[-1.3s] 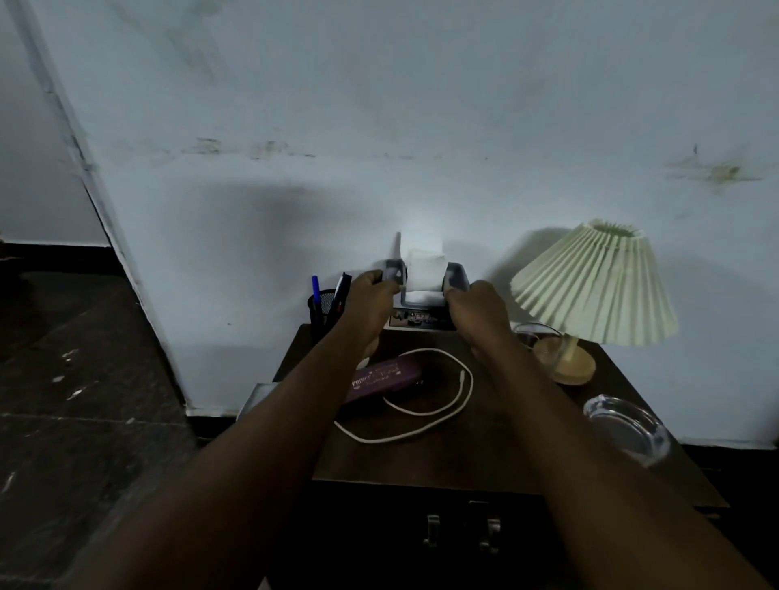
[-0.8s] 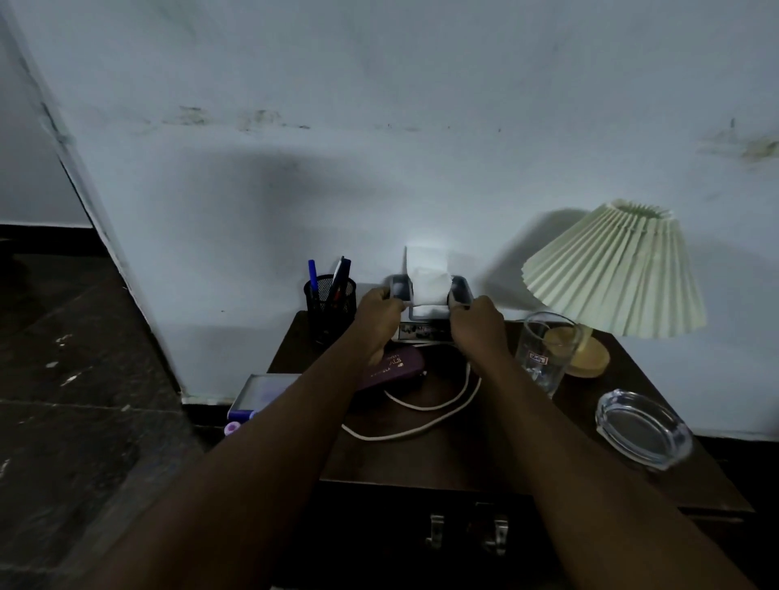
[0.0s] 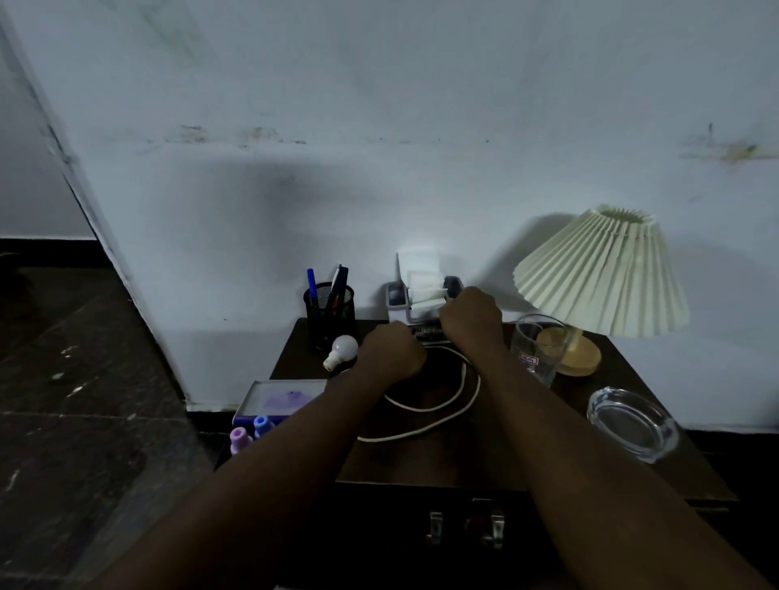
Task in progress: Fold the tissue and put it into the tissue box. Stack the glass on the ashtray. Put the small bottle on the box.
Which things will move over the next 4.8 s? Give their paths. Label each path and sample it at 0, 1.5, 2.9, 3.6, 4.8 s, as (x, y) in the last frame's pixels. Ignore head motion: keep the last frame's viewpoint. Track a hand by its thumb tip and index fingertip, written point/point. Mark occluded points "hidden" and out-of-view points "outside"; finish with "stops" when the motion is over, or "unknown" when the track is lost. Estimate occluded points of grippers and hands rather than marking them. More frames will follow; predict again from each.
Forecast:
gray tissue box with white tissue: (421, 307) (437, 323) stops
white light bulb: (341, 352) (439, 363) (522, 419) stops
clear drinking glass: (537, 349) (537, 349) (632, 376) (750, 449) (660, 478)
clear glass ashtray: (633, 422) (633, 422) (625, 419) (639, 448) (629, 453)
flat purple and white ink pad box: (278, 410) (278, 410) (278, 410) (278, 410) (270, 435)
left hand: (413, 344)/(405, 351) (427, 373)/(432, 350) (647, 363)/(585, 312) (715, 428)/(626, 298) (227, 392)/(221, 405)
right hand: (451, 307)/(460, 305) (498, 406)/(506, 386) (613, 458)/(642, 398) (645, 499)/(662, 394) (397, 438)/(393, 440)

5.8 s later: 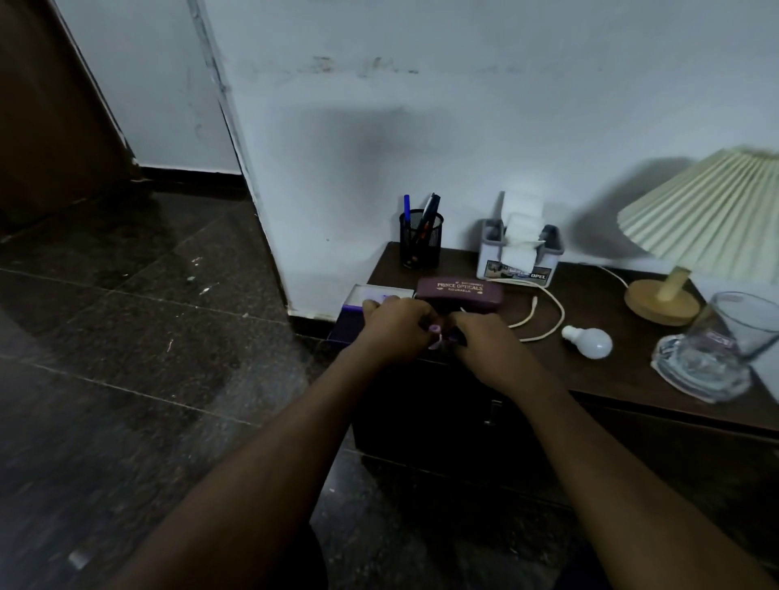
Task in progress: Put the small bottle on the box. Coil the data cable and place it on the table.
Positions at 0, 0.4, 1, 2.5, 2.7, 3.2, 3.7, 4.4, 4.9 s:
small pink bottle: (435, 333) (429, 340) hidden (421, 323) (364, 294) (360, 314) stops
small blue bottle: hidden hidden hidden (463, 314) (428, 306) (378, 321) stops
flat purple and white ink pad box: (365, 310) (373, 315) (360, 322) (353, 325) stops
maroon glasses case: (459, 292) (459, 292) (459, 292) (459, 292) (459, 292) (459, 292) (453, 289) (548, 342) (482, 344)
cream data cable: (529, 315) (529, 315) (529, 315) (529, 315) (529, 315) (529, 315) (529, 315) (496, 304) (502, 298)
left hand: (437, 331)/(437, 326) (344, 293)/(344, 305) (326, 320)/(338, 306) (424, 317)/(429, 310) (369, 289)/(366, 267) (368, 316)/(359, 281) (431, 295)/(425, 259) (474, 339)/(492, 302) (491, 298)/(498, 292)
right hand: (449, 341)/(448, 336) (425, 295)/(425, 287) (391, 350)/(409, 301) (465, 310)/(468, 311) (430, 301)/(431, 292) (383, 323)/(375, 305) (463, 310)/(479, 274) (562, 356)/(587, 353) (463, 351)/(486, 338)

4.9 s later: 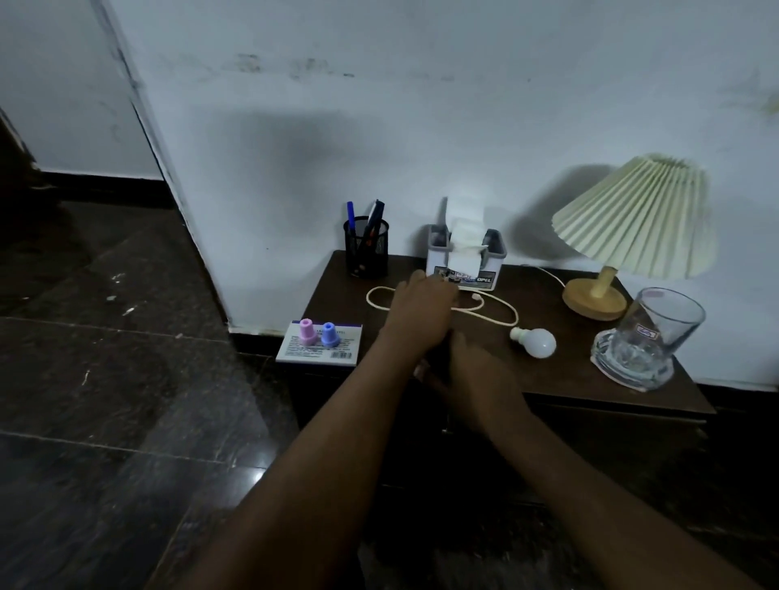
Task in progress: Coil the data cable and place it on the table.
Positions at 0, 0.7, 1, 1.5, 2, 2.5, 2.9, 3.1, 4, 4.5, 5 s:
maroon glasses case: (436, 356) (419, 349) stops
cream data cable: (453, 305) (478, 267) (543, 234) (506, 331) (487, 315) (466, 299) (463, 306) (462, 305) (477, 297) (503, 319) (489, 328)
left hand: (442, 305)/(449, 299) (436, 237)/(452, 229) (482, 165)/(498, 139) (457, 237)/(472, 254) (446, 238)/(463, 245) (450, 235)/(475, 253) (463, 235)/(482, 253) (468, 248)/(482, 245) (442, 259)/(457, 264) (482, 243)/(496, 266) (489, 286)/(487, 318)
right hand: (418, 363)/(440, 347) (513, 296)/(537, 255) (560, 200)/(553, 184) (543, 255)/(531, 254) (513, 261)/(513, 241) (501, 256)/(502, 256) (482, 281)/(479, 273) (488, 277)/(479, 267) (603, 209)/(589, 202) (527, 238)/(507, 241) (749, 188)/(735, 163)

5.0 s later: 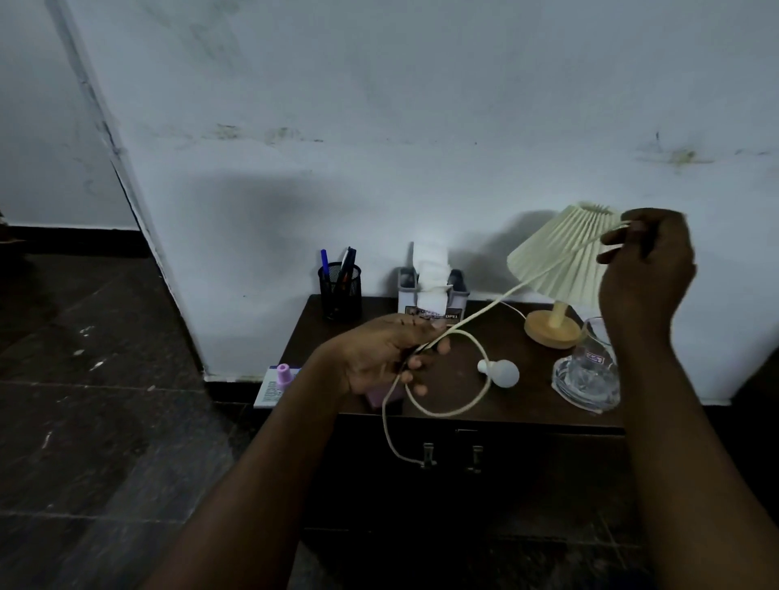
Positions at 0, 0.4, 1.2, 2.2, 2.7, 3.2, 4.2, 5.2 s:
cream data cable: (444, 362) (410, 324) (387, 309) (425, 318) (406, 300) (430, 325) (430, 335) (433, 338)
left hand: (446, 324)/(447, 353) (391, 285)/(396, 302) (361, 263)/(367, 278) (408, 273)/(404, 299) (372, 258)/(364, 286) (411, 285)/(406, 312) (424, 297)/(410, 314) (420, 290)/(420, 312)
right hand: (644, 234)/(629, 216) (620, 262)/(605, 258) (485, 338)/(492, 343) (449, 290)/(437, 310) (410, 370)/(396, 389) (475, 301)/(478, 322) (439, 304)/(431, 286) (451, 306)/(434, 307)

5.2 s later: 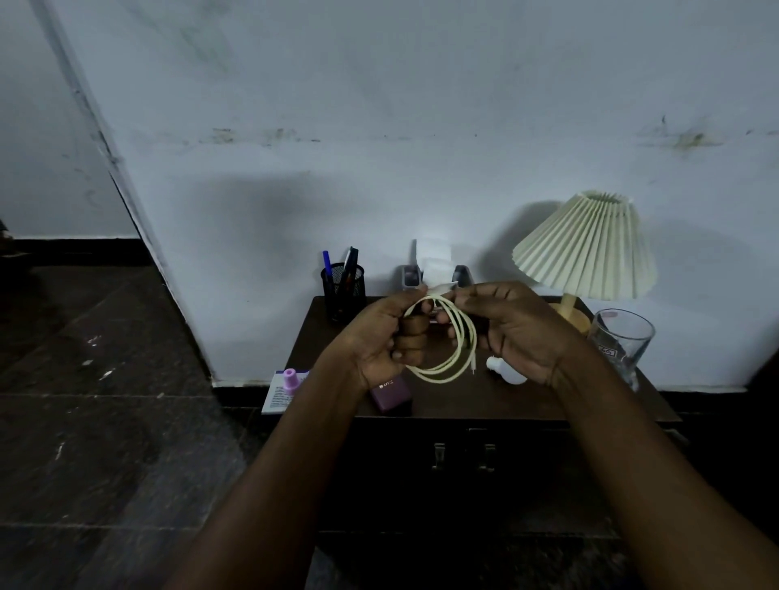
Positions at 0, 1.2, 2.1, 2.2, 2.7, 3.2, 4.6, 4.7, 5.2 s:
cream data cable: (441, 338) (442, 335) (432, 339) (430, 338) (426, 326) (438, 337) (461, 343) (460, 346) (447, 346)
left hand: (425, 290)/(426, 312) (429, 292)/(424, 311) (417, 292)/(418, 304) (415, 289)/(419, 302) (417, 283)/(420, 293) (419, 295)/(420, 303) (433, 318)/(436, 322) (443, 324)/(442, 329) (444, 322)/(438, 316)
right hand: (457, 304)/(440, 306) (471, 315)/(449, 295) (458, 309)/(457, 315) (461, 306)/(458, 309) (462, 304)/(457, 287) (452, 308)/(440, 306) (463, 318)/(453, 314) (462, 315)/(452, 312) (458, 308)/(441, 303)

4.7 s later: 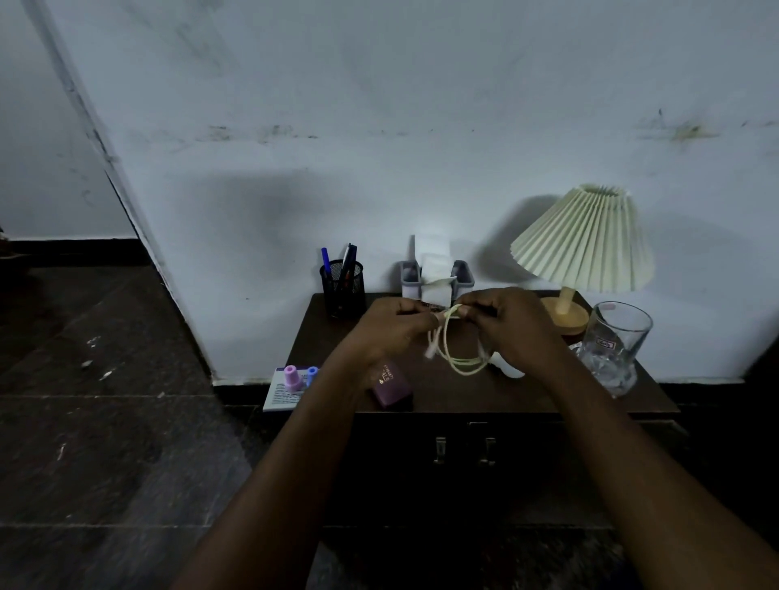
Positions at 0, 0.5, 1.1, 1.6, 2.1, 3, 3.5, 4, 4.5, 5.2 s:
cream data cable: (460, 341) (447, 341) (451, 338) (446, 330) (450, 331) (444, 316) (443, 317) (429, 319) (437, 320) (448, 382)
left hand: (443, 319)/(441, 324) (443, 317)/(437, 311) (430, 322)/(432, 308) (431, 317)/(427, 308) (419, 320)/(424, 307) (421, 306)/(429, 299) (425, 305)/(432, 299) (416, 305)/(422, 301) (417, 304)/(418, 296) (434, 363)/(430, 361)
right hand: (461, 310)/(451, 306) (457, 302)/(441, 298) (463, 306)/(458, 317) (472, 317)/(458, 307) (480, 319)/(466, 298) (476, 310)/(459, 289) (472, 312)/(464, 291) (457, 319)/(454, 301) (451, 306)/(447, 301) (469, 373)/(472, 377)

